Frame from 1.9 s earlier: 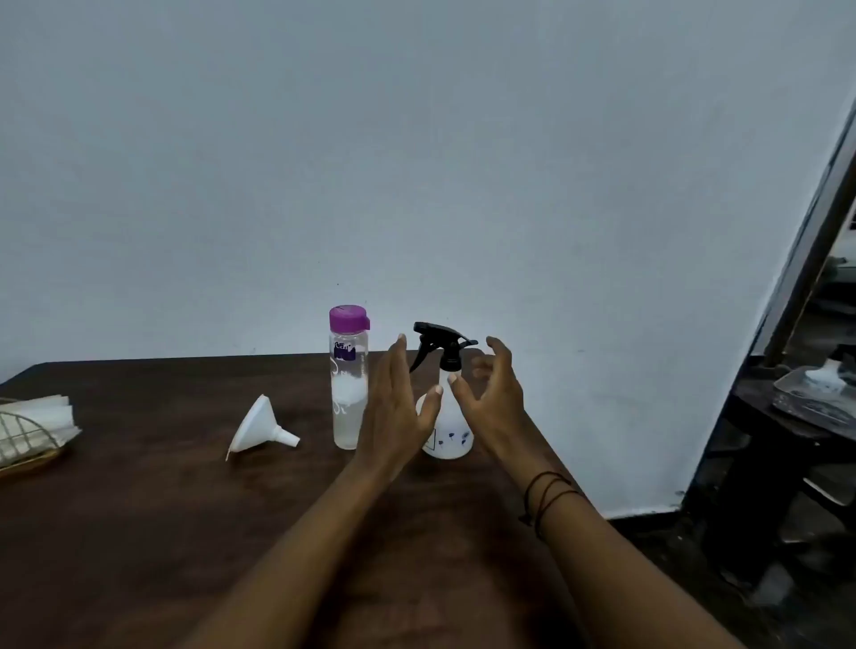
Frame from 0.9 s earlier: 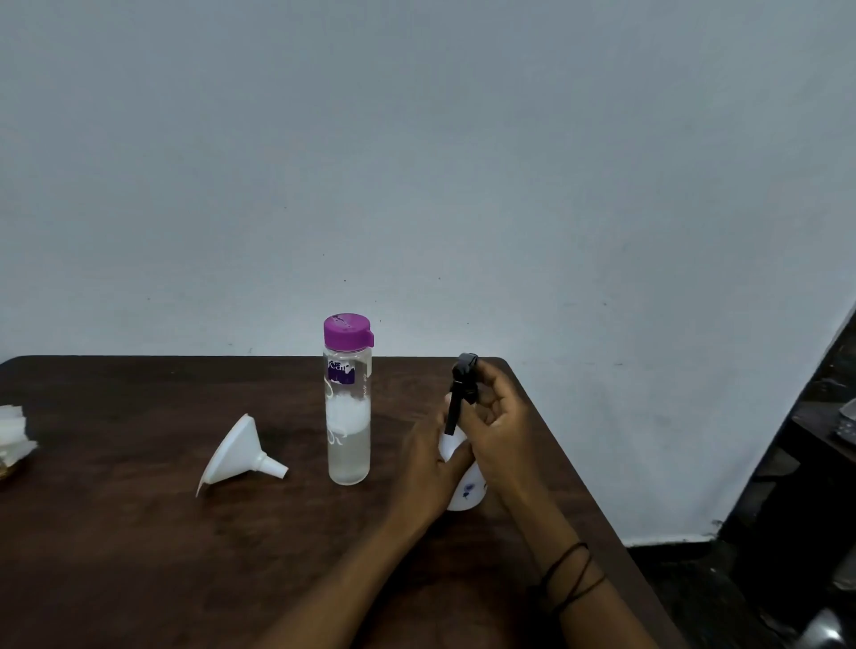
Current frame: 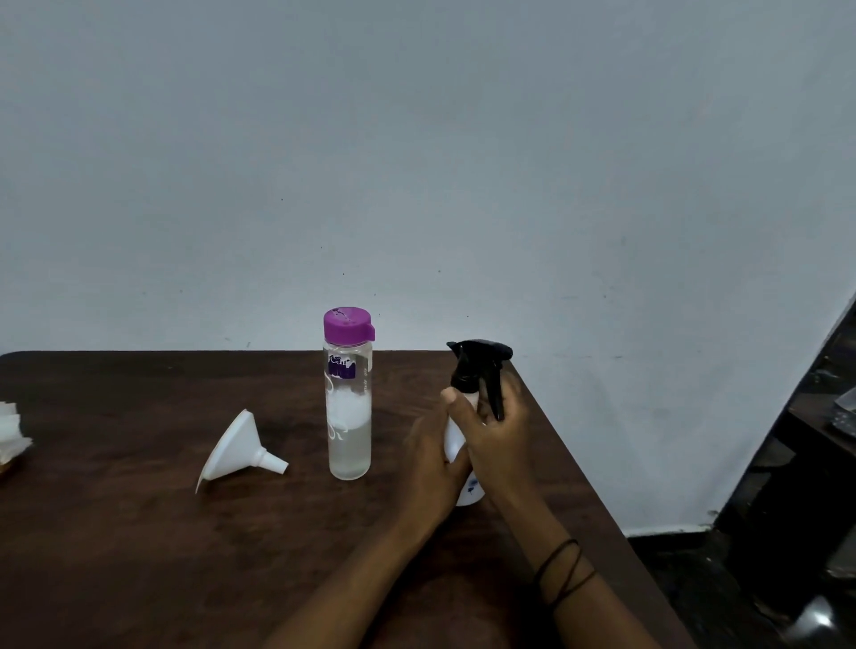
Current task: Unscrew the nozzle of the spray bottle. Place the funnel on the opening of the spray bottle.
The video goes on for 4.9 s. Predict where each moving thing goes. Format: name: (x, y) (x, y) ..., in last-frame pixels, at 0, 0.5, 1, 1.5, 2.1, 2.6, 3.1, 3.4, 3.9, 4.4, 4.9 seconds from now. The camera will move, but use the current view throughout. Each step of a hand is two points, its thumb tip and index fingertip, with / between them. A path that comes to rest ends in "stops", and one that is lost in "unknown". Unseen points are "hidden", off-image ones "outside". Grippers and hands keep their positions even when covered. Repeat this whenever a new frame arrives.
black spray nozzle with dip tube: (479, 361) (488, 359) (479, 362) (512, 321) (652, 245) (503, 401) (493, 414) (506, 419) stops
left hand: (469, 433)/(468, 414) (480, 433)/(462, 417) (471, 441)/(470, 432) (484, 433)/(463, 410) (478, 433)/(460, 414) (473, 435)/(457, 423) (474, 434)/(456, 419) (469, 427)/(449, 395) (435, 427)/(423, 395) (381, 428)/(380, 408) (226, 398)/(231, 394)
right hand: (447, 386)/(463, 369) (449, 381)/(477, 360) (455, 381)/(469, 361) (482, 346)/(492, 335) (588, 253)/(620, 255) (495, 429)/(518, 407) (492, 418)/(518, 410) (503, 375)/(511, 379) (445, 422)/(464, 410) (418, 452)/(437, 426) (325, 461)/(347, 418)

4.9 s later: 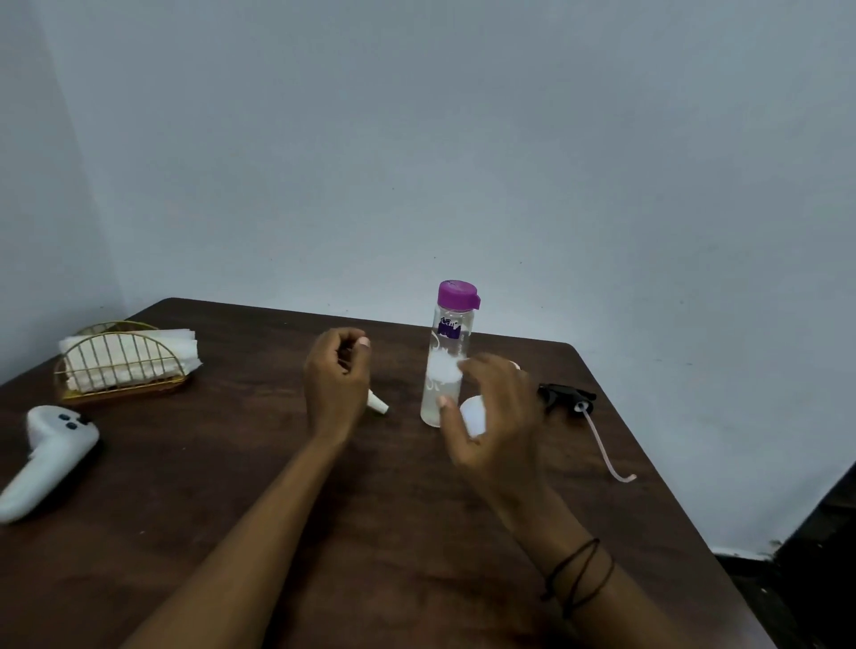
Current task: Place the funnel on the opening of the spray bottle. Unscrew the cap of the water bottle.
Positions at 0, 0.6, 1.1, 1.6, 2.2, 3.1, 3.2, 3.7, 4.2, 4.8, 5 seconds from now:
white plastic funnel: (373, 400) (352, 388) (376, 339) (499, 299) (526, 328) (514, 329) stops
clear water bottle with purple label: (444, 368) (444, 368) (444, 368) (444, 368) (444, 368) (444, 368) (444, 368) (444, 367) (391, 376) (379, 381) (377, 383)
purple bottle cap: (457, 294) (457, 294) (457, 294) (457, 294) (457, 294) (457, 294) (457, 294) (452, 294) (396, 298) (383, 300) (379, 301)
left hand: (360, 342)/(364, 339) (313, 387)/(327, 394) (335, 340)/(345, 329) (460, 282)/(466, 297) (494, 307)/(498, 327) (431, 304)/(432, 334) (440, 319)/(427, 320) (469, 341)/(443, 315) (415, 344)/(392, 309) (405, 348)/(385, 317) (402, 349)/(382, 316)
right hand: (448, 391)/(466, 362) (370, 407)/(371, 401) (390, 363)/(396, 340) (495, 332)/(531, 274) (507, 359)/(544, 307) (550, 323)/(548, 296) (520, 290)/(516, 281) (453, 300)/(470, 287) (375, 302)/(407, 287) (368, 307)/(368, 272) (361, 308)/(380, 286)

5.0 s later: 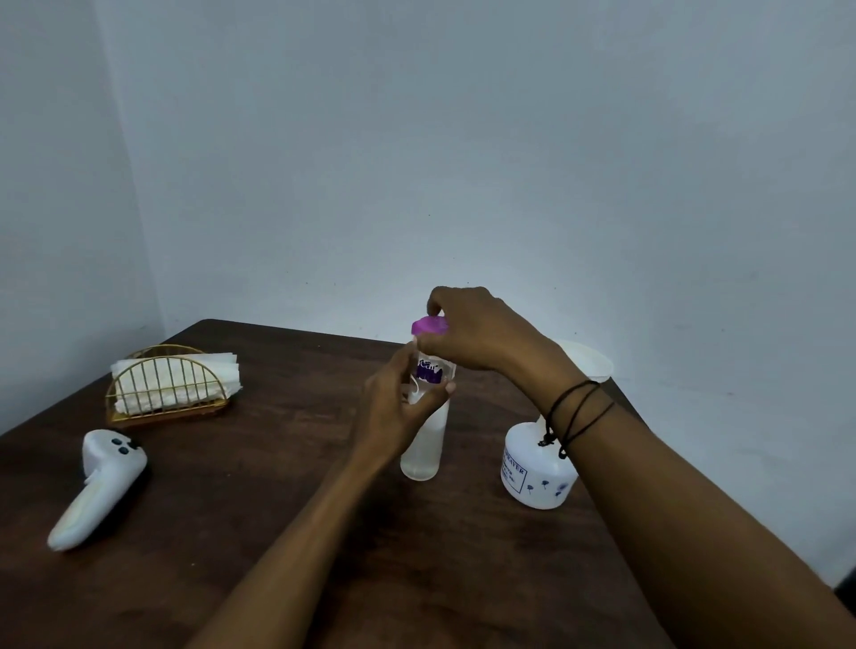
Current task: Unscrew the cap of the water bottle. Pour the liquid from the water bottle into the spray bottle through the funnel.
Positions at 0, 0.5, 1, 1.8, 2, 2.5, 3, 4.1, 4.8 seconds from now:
clear water bottle with purple label: (427, 413) (426, 416) (426, 415) (416, 413) (414, 407) (401, 407) (410, 411) (707, 417) (713, 381)
purple bottle cap: (431, 331) (431, 332) (433, 330) (424, 324) (448, 297) (435, 412) (436, 441) stops
left hand: (452, 379)/(430, 345) (449, 381)/(427, 355) (444, 385)/(430, 356) (439, 375)/(425, 340) (440, 374)/(426, 347) (421, 374)/(400, 350) (430, 376)/(407, 350) (514, 332)/(509, 375) (532, 348)/(539, 385)
right hand: (413, 337)/(429, 315) (399, 342)/(425, 287) (406, 342)/(439, 287) (405, 332)/(444, 300) (438, 306)/(457, 294) (418, 418)/(440, 397) (444, 363)/(429, 364) (632, 381)/(648, 366) (650, 389)/(661, 358)

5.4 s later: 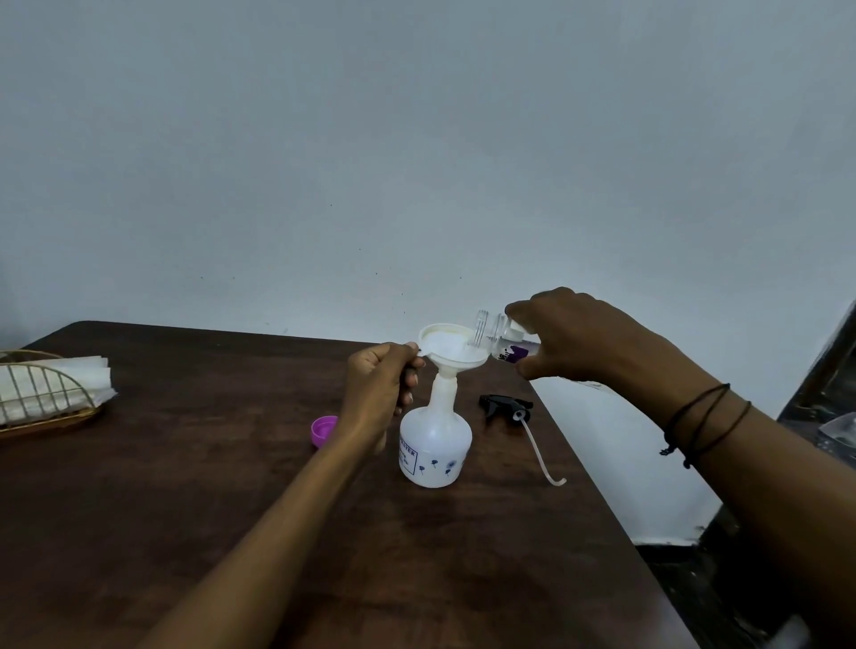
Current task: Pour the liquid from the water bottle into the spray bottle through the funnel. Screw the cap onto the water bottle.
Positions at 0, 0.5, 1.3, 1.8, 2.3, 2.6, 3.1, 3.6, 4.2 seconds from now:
clear water bottle with purple label: (562, 353) (562, 347) (569, 342) (571, 337) (578, 327) (567, 300) (547, 266) (570, 335) (409, 435)
left hand: (411, 347)/(421, 367) (409, 347)/(419, 367) (410, 346)/(417, 367) (410, 346)/(418, 367) (409, 345)/(419, 367) (409, 345)/(419, 367) (409, 345)/(418, 368) (388, 335)/(397, 364) (353, 461)/(353, 404)
right hand: (519, 364)/(532, 337) (521, 359)/(534, 331) (527, 353)/(539, 325) (531, 350)/(533, 323) (527, 341)/(521, 319) (522, 316)/(498, 307) (523, 295)/(495, 296) (514, 344)/(512, 302) (385, 420)/(422, 373)

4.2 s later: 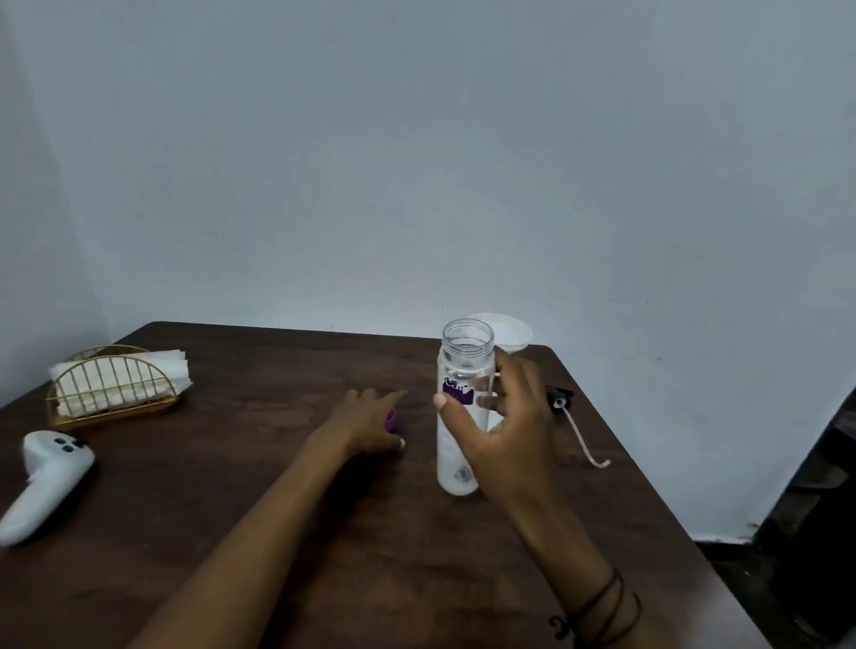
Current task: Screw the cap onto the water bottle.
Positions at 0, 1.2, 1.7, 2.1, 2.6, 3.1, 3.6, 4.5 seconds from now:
clear water bottle with purple label: (463, 409) (375, 412) (379, 417) (381, 415) (380, 416) (379, 413) (358, 401) (329, 374)
purple bottle cap: (389, 420) (372, 325) (382, 331) (381, 328) (382, 334) (388, 330) (373, 321) (327, 303)
left hand: (403, 443)/(400, 392) (382, 332)/(385, 310) (372, 323)/(386, 292) (384, 319)/(359, 295) (357, 312)/(360, 305) (376, 324)/(370, 315) (374, 327)/(370, 313) (343, 329)/(320, 308)
right hand: (442, 395)/(472, 354) (355, 379)/(375, 346) (364, 384)/(386, 345) (368, 384)/(385, 344) (367, 382)/(386, 349) (367, 378)/(386, 349) (357, 368)/(367, 342) (330, 371)/(341, 337)

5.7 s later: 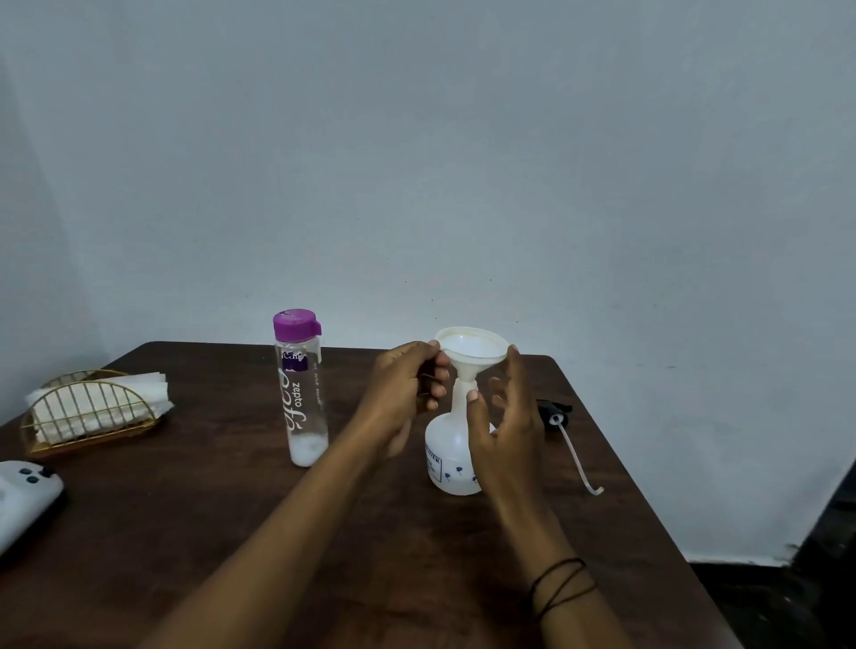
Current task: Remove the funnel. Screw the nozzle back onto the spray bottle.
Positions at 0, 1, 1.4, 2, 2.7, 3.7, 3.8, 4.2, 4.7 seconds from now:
black spray nozzle with dip tube: (552, 413) (552, 413) (552, 413) (552, 413) (552, 413) (527, 410) (527, 385) (575, 265) (598, 258)
white plastic funnel: (471, 349) (223, 386) (237, 425) (250, 438) (219, 449) stops
left hand: (435, 345)/(448, 364) (164, 382)/(160, 395) (196, 418)/(196, 425) (209, 425)/(219, 436) (409, 371)/(406, 396) (479, 414)/(464, 397) stops
right hand: (473, 389)/(512, 342) (448, 403)/(489, 365) (435, 418)/(481, 374) (442, 435)/(491, 381) (472, 399)/(505, 366) (544, 412)/(542, 408) (538, 391)/(539, 383) (566, 293)/(587, 263) (555, 272)/(578, 253)

